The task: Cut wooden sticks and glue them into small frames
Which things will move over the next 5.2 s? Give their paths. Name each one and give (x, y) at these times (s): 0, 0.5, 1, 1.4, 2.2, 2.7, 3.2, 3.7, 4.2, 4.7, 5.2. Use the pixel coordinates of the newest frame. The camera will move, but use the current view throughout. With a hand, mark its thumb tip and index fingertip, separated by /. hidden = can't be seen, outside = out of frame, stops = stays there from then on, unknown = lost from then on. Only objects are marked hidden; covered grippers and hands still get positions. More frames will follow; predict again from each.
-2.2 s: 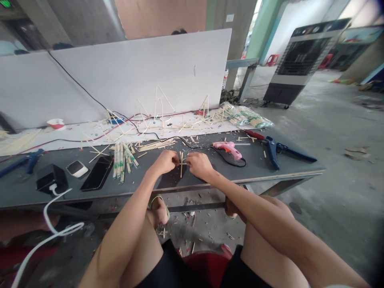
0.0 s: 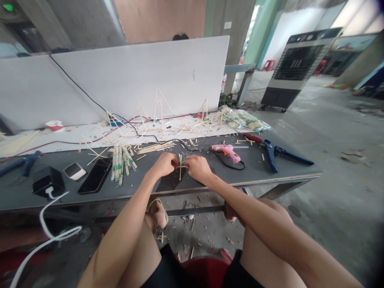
left hand: (172, 166)/(178, 168) (172, 166)/(178, 168) (172, 166)/(178, 169) (172, 166)/(178, 168) (180, 168)/(185, 171) (180, 168)/(186, 171) (178, 168)/(185, 171) (178, 168)/(185, 171) (179, 168)/(185, 170) (181, 169)/(185, 168) (187, 166)/(188, 167)
right hand: (190, 167)/(187, 169) (190, 167)/(188, 169) (191, 167)/(188, 169) (190, 167)/(188, 170) (198, 169)/(195, 171) (198, 169)/(195, 171) (198, 169)/(195, 171) (198, 169)/(195, 171) (198, 169)/(195, 171) (195, 167)/(194, 168) (194, 167)/(192, 170)

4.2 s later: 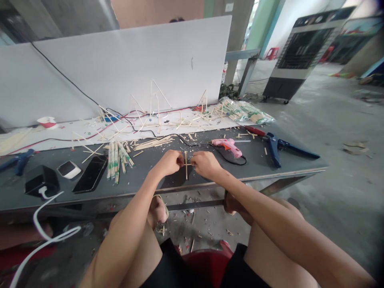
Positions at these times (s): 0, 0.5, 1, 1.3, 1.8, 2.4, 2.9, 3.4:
left hand: (177, 165)/(183, 167) (180, 165)/(183, 165) (185, 162)/(186, 163) (183, 163)/(185, 163) (178, 165)/(183, 166) (180, 164)/(181, 165) (153, 148)/(156, 147) (154, 148)/(156, 149)
right hand: (197, 165)/(194, 167) (194, 164)/(193, 164) (193, 164)/(191, 166) (193, 164)/(191, 166) (194, 164)/(191, 167) (192, 164)/(190, 165) (207, 144)/(208, 149) (238, 137)/(235, 144)

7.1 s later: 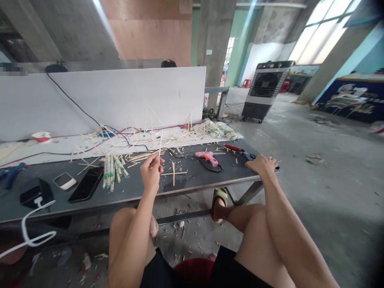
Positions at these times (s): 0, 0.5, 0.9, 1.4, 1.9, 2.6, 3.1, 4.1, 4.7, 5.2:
blue cutting pliers: (252, 158) (247, 158) (225, 161) (188, 166) (182, 167) (181, 164) stops
left hand: (161, 156)/(161, 153) (168, 153)/(168, 151) (168, 151)/(168, 148) (169, 152)/(169, 152) (168, 154)/(166, 145) (167, 151)/(169, 156) (168, 152)/(169, 153) (166, 151)/(169, 153) (168, 152)/(169, 153) (166, 153)/(165, 152)

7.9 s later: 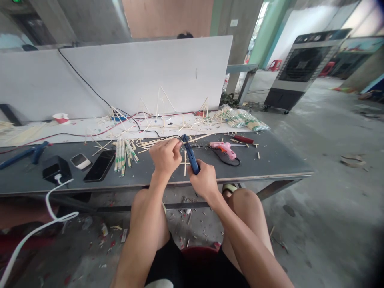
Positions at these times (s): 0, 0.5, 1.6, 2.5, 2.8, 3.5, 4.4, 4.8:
blue cutting pliers: (191, 156) (178, 157) (198, 148) (229, 143) (228, 145) (227, 143) (241, 132) (241, 134)
thin wooden stick: (179, 143) (167, 146) (156, 156) hidden hidden hidden (212, 165) (215, 170)
thin wooden stick: hidden hidden hidden hidden hidden (200, 165) (220, 158) (221, 159)
left hand: (179, 142)/(178, 150) (165, 145)/(165, 153) (157, 150)/(155, 149) (161, 144)/(163, 145) (161, 144)/(164, 146) (207, 156)/(202, 166) (222, 172)/(221, 176) (223, 175)/(218, 182)
right hand: (190, 167)/(191, 172) (178, 168)/(180, 173) (189, 155)/(193, 160) (220, 148)/(220, 152) (219, 148)/(219, 149) (211, 151)/(213, 150) (225, 141)/(226, 141) (225, 144)/(226, 143)

